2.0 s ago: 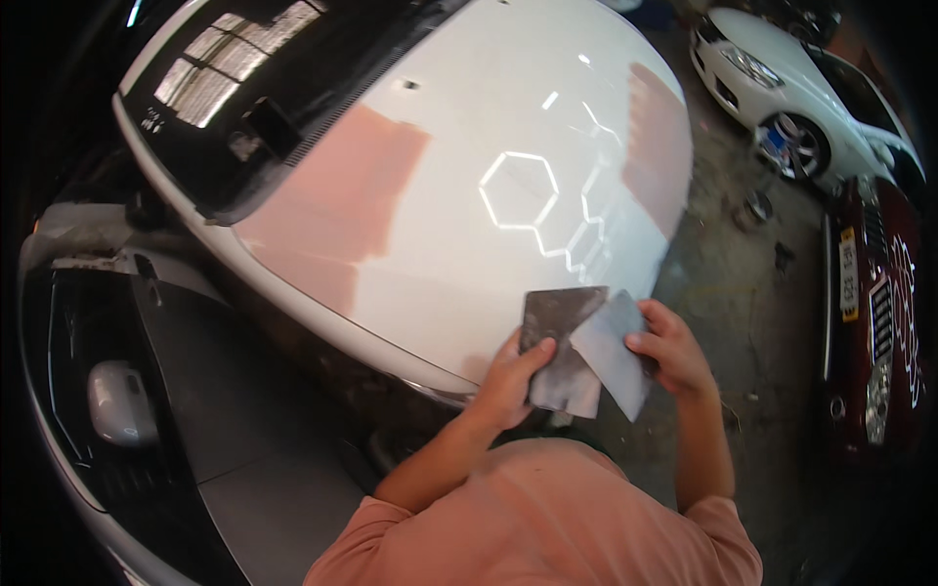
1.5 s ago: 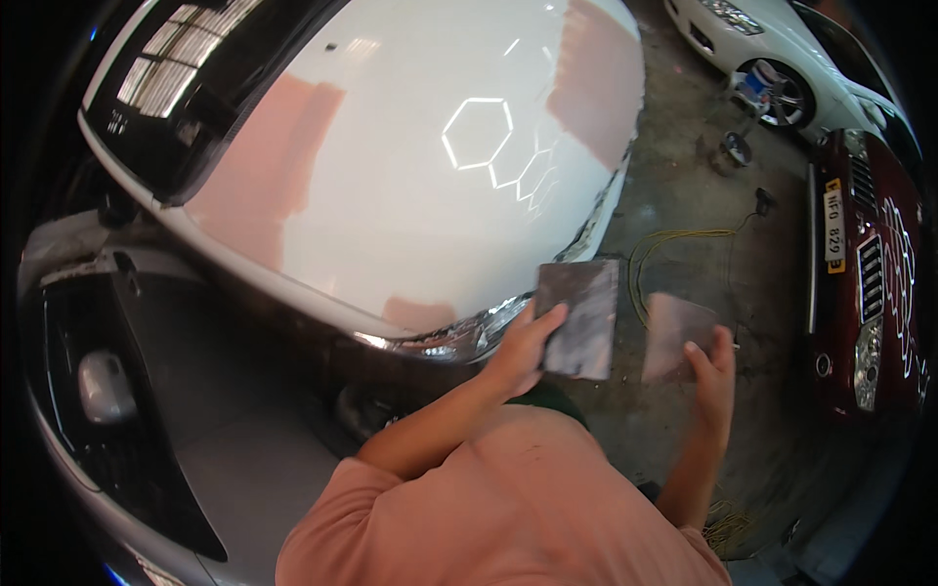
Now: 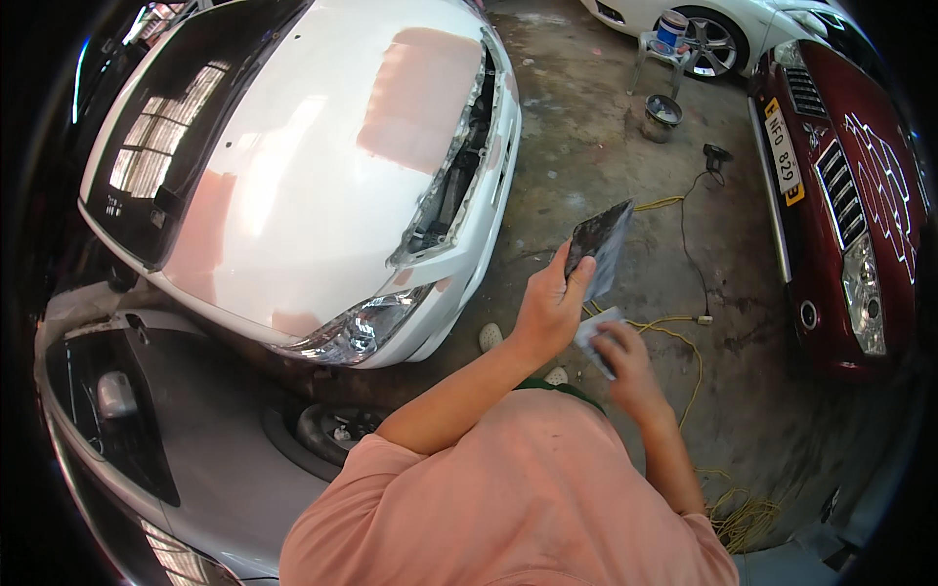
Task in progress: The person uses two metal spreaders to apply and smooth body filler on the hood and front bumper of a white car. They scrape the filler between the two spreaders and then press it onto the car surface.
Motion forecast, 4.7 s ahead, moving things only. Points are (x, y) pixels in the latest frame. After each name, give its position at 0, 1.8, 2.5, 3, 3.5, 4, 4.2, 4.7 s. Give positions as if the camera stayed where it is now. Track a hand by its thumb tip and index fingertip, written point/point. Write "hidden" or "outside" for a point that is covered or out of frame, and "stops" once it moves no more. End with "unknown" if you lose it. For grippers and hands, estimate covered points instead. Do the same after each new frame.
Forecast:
dark metal spreader: (601, 246) (587, 348) (455, 302) (354, 329) (349, 310) (356, 308) (354, 320) (286, 331)
light silver metal spreader: (601, 338) (650, 318) (688, 255) (499, 303) (406, 342) (395, 377) (459, 323) (510, 287)
left hand: (587, 263)/(580, 248) (582, 341)/(582, 321) (442, 308)/(444, 289) (341, 337)/(343, 318) (338, 319)/(342, 299) (343, 310)/(351, 290) (337, 324)/(341, 303) (278, 350)/(277, 332)
right hand: (604, 361)/(594, 342) (660, 305)/(656, 283) (699, 320)/(694, 272) (521, 316)/(529, 278) (423, 373)/(394, 365) (412, 408)/(372, 410) (472, 358)/(437, 339) (531, 317)/(540, 261)

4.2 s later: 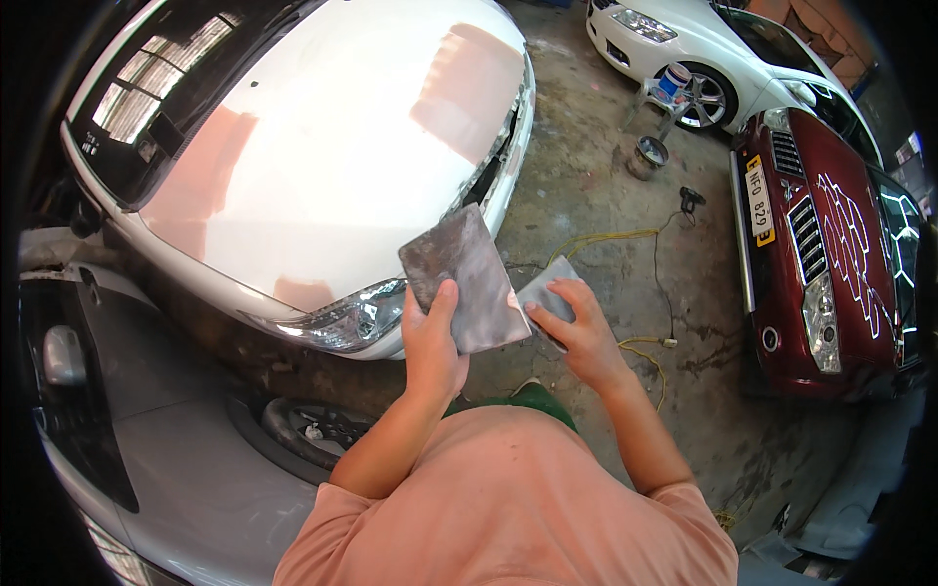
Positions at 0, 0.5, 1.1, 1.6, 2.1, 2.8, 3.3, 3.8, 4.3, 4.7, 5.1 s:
dark metal spreader: (465, 278) (336, 290) (375, 336) (413, 328) (423, 322) (416, 326) (404, 326) stops
light silver metal spreader: (551, 299) (598, 270) (520, 309) (509, 300) (475, 312) (477, 295) (478, 282) stops
left hand: (448, 280)/(443, 260) (326, 313)/(319, 292) (378, 350)/(358, 343) (417, 344)/(401, 335) (430, 329)/(417, 322) (424, 333)/(414, 328) (403, 339)/(386, 331) stops
right hand: (552, 336)/(534, 312) (626, 295)/(624, 252) (525, 313)/(527, 296) (515, 302)/(515, 295) (486, 322)/(471, 321) (487, 301)/(476, 297) (479, 283)/(479, 276) (479, 276)/(478, 266) (475, 273)/(477, 262) (475, 277)/(480, 267) (473, 276)/(475, 269)

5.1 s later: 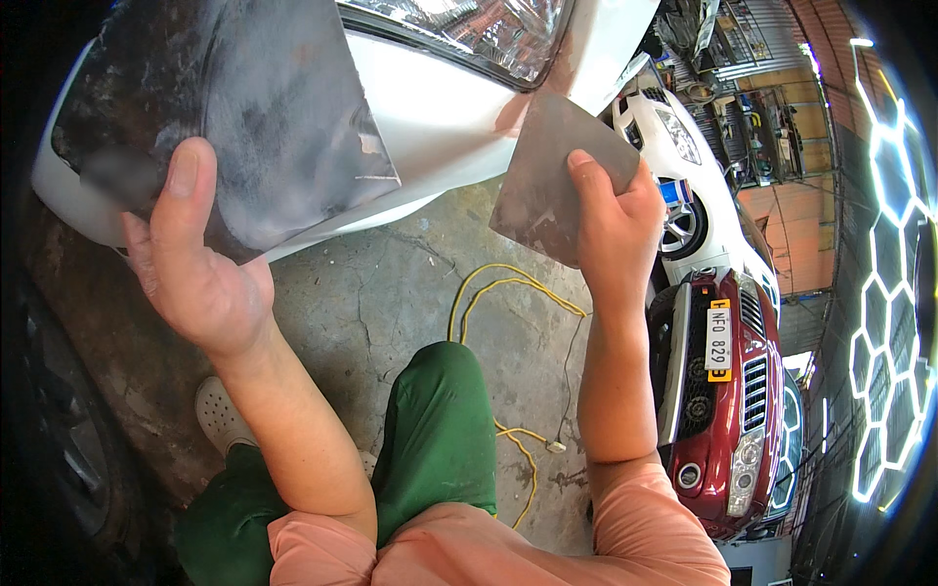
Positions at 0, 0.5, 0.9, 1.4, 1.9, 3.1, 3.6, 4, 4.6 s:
dark metal spreader: (227, 114) (224, 116) (224, 116) (223, 116) (224, 117) (209, 140) outside (273, 254) (264, 233)
light silver metal spreader: (558, 179) (563, 176) (563, 160) (583, 148) (575, 155) (558, 215) (478, 224) (480, 204) (489, 180)
right hand: (584, 156)/(579, 149) (583, 160)/(585, 152) (582, 160)/(591, 144) (595, 153)/(596, 130) (589, 160)/(594, 134) (583, 211)/(582, 195) (526, 201)/(510, 181) (530, 192)/(504, 179) (543, 170)/(518, 141)

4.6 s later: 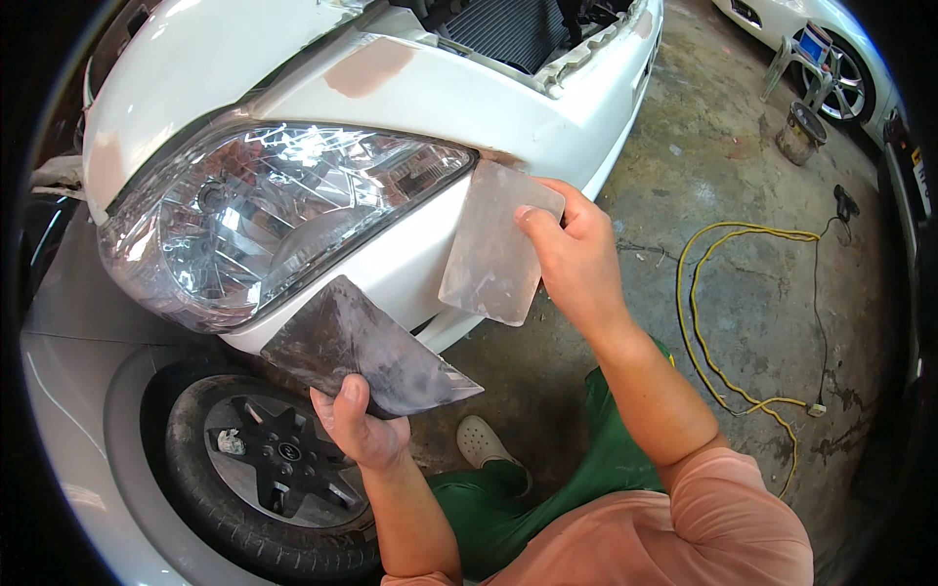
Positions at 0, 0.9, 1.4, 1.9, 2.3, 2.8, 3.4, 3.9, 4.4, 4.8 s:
dark metal spreader: (363, 352) (368, 357) (367, 367) (373, 365) (378, 362) (395, 335) (369, 327) (348, 338) (353, 332) (359, 335)
light silver metal spreader: (498, 243) (476, 242) (509, 262) (541, 212) (529, 195) (603, 175) (634, 180) (505, 146) (477, 138) (483, 134)
left hand: (341, 380)/(322, 325) (347, 387)/(326, 329) (342, 401)/(322, 342) (354, 409)/(328, 347) (363, 409)/(342, 348) (386, 356)/(390, 333) (363, 353)/(368, 327) (347, 368)/(341, 327) (352, 360)/(352, 328) (354, 356)/(359, 333)
right hand: (528, 209)/(515, 190) (519, 206)/(506, 188) (544, 221)/(531, 206) (549, 186)/(551, 182) (553, 202)/(552, 193) (615, 167)/(618, 154) (615, 236)/(615, 193) (528, 180)/(505, 152) (505, 173)/(477, 146) (502, 172)/(481, 149)

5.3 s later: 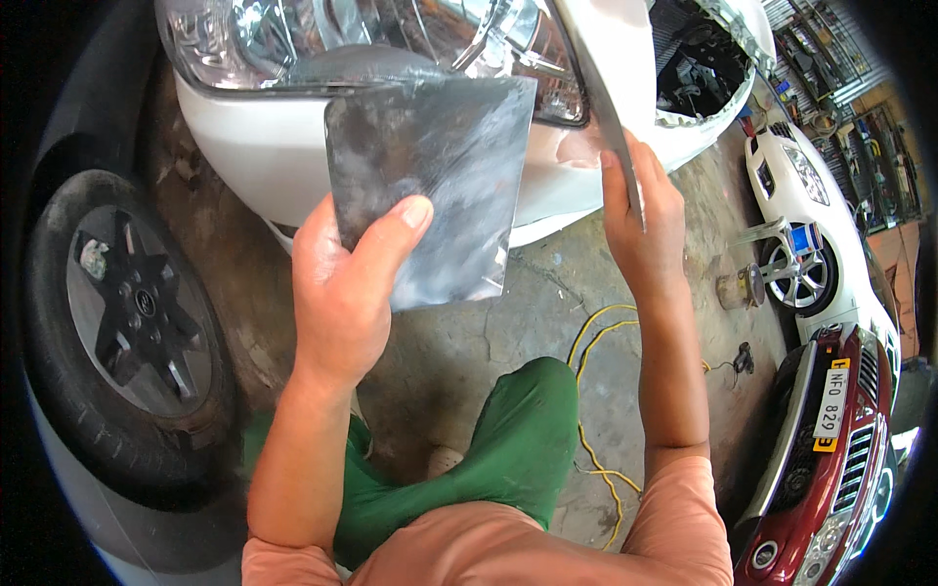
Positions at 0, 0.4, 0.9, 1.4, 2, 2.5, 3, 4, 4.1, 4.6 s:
dark metal spreader: (429, 188) (433, 193) (415, 194) (490, 300) (564, 348) (634, 393) (571, 439) (598, 388) (608, 368) (652, 395)
light silver metal spreader: (611, 129) (632, 157) (730, 280) (592, 307) (599, 302) (529, 324) (518, 300) (622, 328) (626, 310) (697, 331)
left hand: (411, 208)/(420, 190) (413, 209)/(422, 190) (389, 218)/(389, 177) (479, 295)/(473, 281) (665, 491)/(651, 481) (601, 421)/(583, 412) (556, 447)/(550, 434) (580, 413)/(589, 366) (583, 394)/(592, 340) (617, 424)/(640, 356)
right hand: (619, 160)/(615, 133) (621, 182)/(623, 171) (678, 270)/(670, 244) (581, 319)/(586, 306) (597, 324)/(605, 319) (555, 322)/(562, 310) (536, 338)/(539, 308) (614, 360)/(579, 331) (601, 358)/(568, 333) (641, 203)/(665, 194)

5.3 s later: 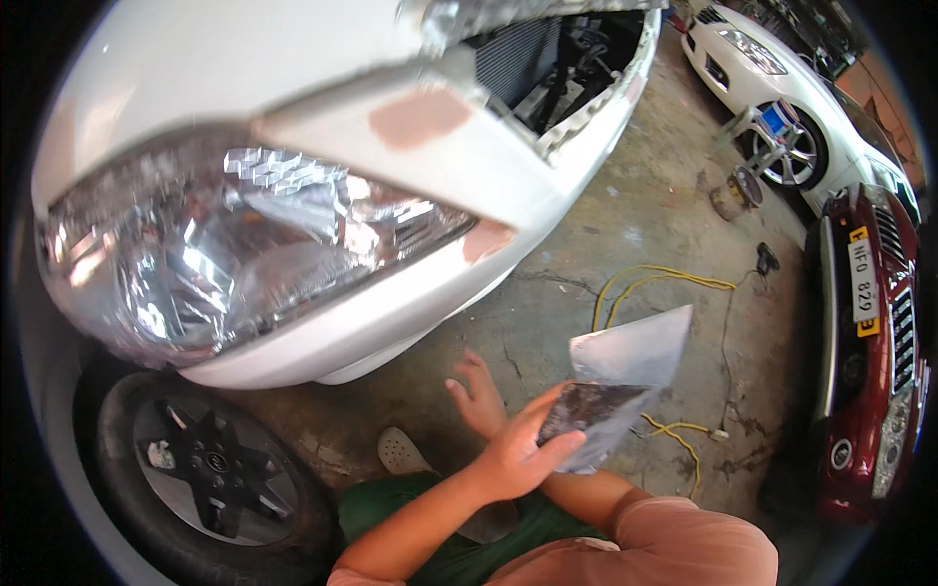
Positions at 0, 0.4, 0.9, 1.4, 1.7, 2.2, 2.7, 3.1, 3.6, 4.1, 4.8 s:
dark metal spreader: (592, 422) (599, 499) hidden hidden hidden hidden hidden hidden hidden hidden hidden
light silver metal spreader: (633, 352) (615, 367) hidden hidden hidden hidden hidden hidden hidden hidden hidden
left hand: (576, 438)/(576, 392) (589, 514)/(578, 474) unknown
right hand: (447, 388)/(461, 352) (610, 446)/(572, 444) unknown

